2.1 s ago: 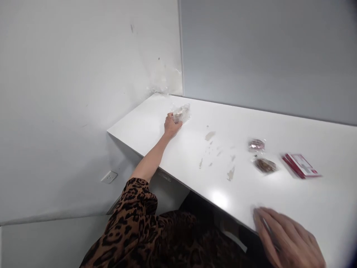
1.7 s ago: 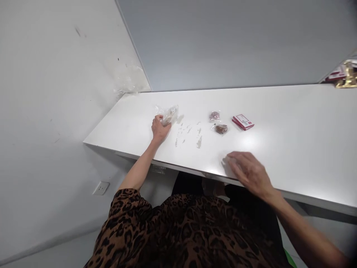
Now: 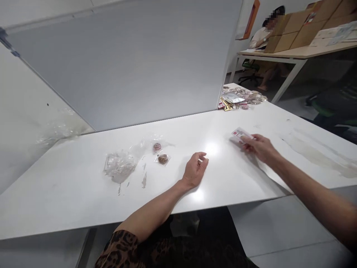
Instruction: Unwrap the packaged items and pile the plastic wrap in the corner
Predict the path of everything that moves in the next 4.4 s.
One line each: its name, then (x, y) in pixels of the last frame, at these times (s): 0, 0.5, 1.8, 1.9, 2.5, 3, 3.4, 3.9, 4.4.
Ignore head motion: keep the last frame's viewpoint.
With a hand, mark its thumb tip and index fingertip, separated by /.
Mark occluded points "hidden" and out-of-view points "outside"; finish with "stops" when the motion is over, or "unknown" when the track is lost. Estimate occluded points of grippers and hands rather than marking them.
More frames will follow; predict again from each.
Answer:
pink item in clear wrapper: (157, 147) (157, 147) (157, 146) (158, 145) (157, 143) (160, 160) (187, 144) (253, 119) hidden
brown item in clear wrapper: (163, 159) (163, 159) (163, 159) (163, 159) (163, 159) (165, 167) (188, 148) (259, 114) hidden
left hand: (207, 159)/(206, 156) (211, 164)/(211, 160) (216, 168)/(221, 171) (217, 168)/(220, 169) (217, 170)/(219, 173) (215, 171)/(214, 175) (213, 168)/(213, 173) stops
right hand: (237, 135)/(244, 137) (226, 105)/(227, 102) (156, 151)/(161, 145) (155, 151)/(160, 144) (153, 152)/(160, 145) (160, 167)/(157, 160) (187, 149)/(185, 144) (251, 112)/(252, 112) unknown

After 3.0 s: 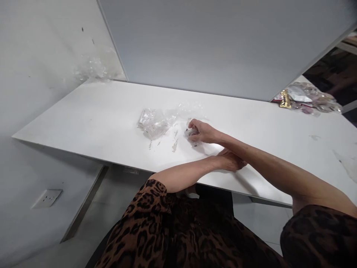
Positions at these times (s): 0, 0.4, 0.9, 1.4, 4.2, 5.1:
pink item in clear wrapper: (192, 132) (228, 126) (317, 124) hidden hidden hidden
brown item in clear wrapper: (194, 140) (225, 131) (328, 121) hidden hidden hidden
large clear plastic bag: (158, 124) (158, 124) (158, 124) (158, 124) (196, 127) (201, 123)
right hand: (190, 139)/(188, 131) (226, 130)/(225, 125) (319, 116)/(323, 116) unknown

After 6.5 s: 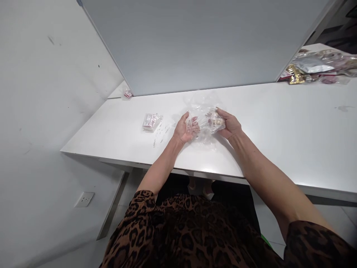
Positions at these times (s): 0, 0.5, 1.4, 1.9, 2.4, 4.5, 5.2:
large clear plastic bag: (203, 118) (193, 116) (196, 117) (209, 101) (193, 87) (107, 142) (107, 142)
clear plastic wrap: (152, 121) (152, 121) (152, 121) (152, 121) hidden (163, 121) (198, 118)
golden item in clear wrapper: (216, 121) (205, 122) (206, 121) (212, 133) stops
golden item in clear wrapper: (212, 117) (205, 116) (203, 117) (201, 118) (218, 113) stops
small red and white packet: (148, 121) (148, 121) (148, 121) (148, 121) hidden (163, 124) (194, 124)
small red and white packet: (153, 121) (153, 121) (153, 121) hidden hidden (166, 122) (200, 124)
left hand: (193, 113)/(196, 118) (197, 113)/(196, 120) (180, 97)/(189, 93) (179, 76)/(191, 70) (142, 48)/(165, 40) (166, 116)/(162, 114) (185, 110)/(203, 117)

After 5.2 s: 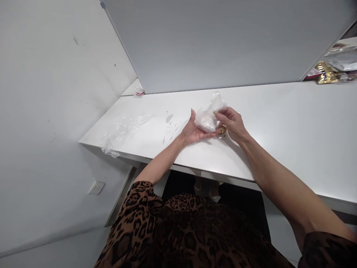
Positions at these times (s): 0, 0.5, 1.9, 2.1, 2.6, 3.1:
clear plastic wrap: (210, 117) (208, 112) (197, 100) (188, 108) (187, 112) (181, 115)
small red and white packet: (205, 123) (210, 126) (201, 112) (190, 112) (199, 114) (196, 116)
small red and white packet: (211, 123) (215, 123) (208, 111) (201, 111) (207, 115) (204, 117)
left hand: (196, 108)/(214, 116) (209, 118)/(218, 123) unknown
right hand: (214, 113)/(216, 114) (223, 108)/(226, 118) (202, 116)/(209, 105) (204, 114)/(210, 105) (209, 113)/(214, 110) (201, 119)/(209, 106)

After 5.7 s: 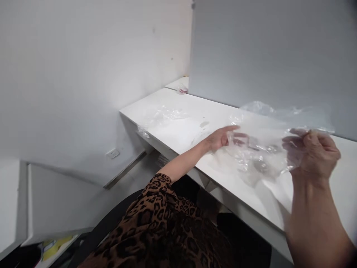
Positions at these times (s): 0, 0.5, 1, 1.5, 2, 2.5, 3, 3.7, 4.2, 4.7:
clear plastic wrap: (271, 141) (190, 102) (169, 115) (159, 110) (149, 106) (147, 109) stops
golden item in clear wrapper: (261, 165) (261, 165) (261, 165) (261, 165) (261, 165) (269, 158) (271, 143) outside hidden hidden
golden item in clear wrapper: (275, 147) (275, 147) (275, 147) (275, 147) (275, 147) (275, 147) (275, 141) outside hidden hidden
left hand: (237, 125)/(242, 129) (171, 99)/(170, 94) (160, 111)/(149, 110) (169, 120)/(165, 116) (165, 109)/(157, 103) (237, 131)/(235, 121) (242, 132)/(240, 125) (240, 133)/(239, 126) (237, 137)/(238, 130) (239, 138)/(240, 133)
right hand: (303, 132)/(304, 139) (279, 137)/(279, 140) (270, 138)/(273, 140) (259, 139)/(263, 140) (268, 150)/(272, 151) (265, 158)/(270, 162) (266, 145)/(280, 144) outside unknown

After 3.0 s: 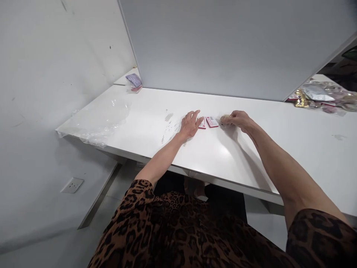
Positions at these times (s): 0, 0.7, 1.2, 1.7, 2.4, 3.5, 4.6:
golden item in clear wrapper: (225, 121) (286, 119) hidden hidden hidden hidden hidden
golden item in clear wrapper: (226, 118) (292, 118) hidden hidden hidden hidden hidden
small red and white packet: (201, 123) (201, 123) (201, 123) (201, 123) (206, 124) (203, 130) (211, 131)
small red and white packet: (212, 122) (212, 122) (212, 122) (212, 122) (216, 122) (207, 128) (212, 127)
left hand: (202, 117)/(199, 111) (201, 119)/(198, 113) (200, 123)/(199, 116) (201, 124)/(201, 118) (203, 127)/(208, 120) (195, 130)/(203, 122) (190, 124)/(197, 114)
right hand: (222, 123)/(230, 119) (280, 121)/(289, 119) unknown

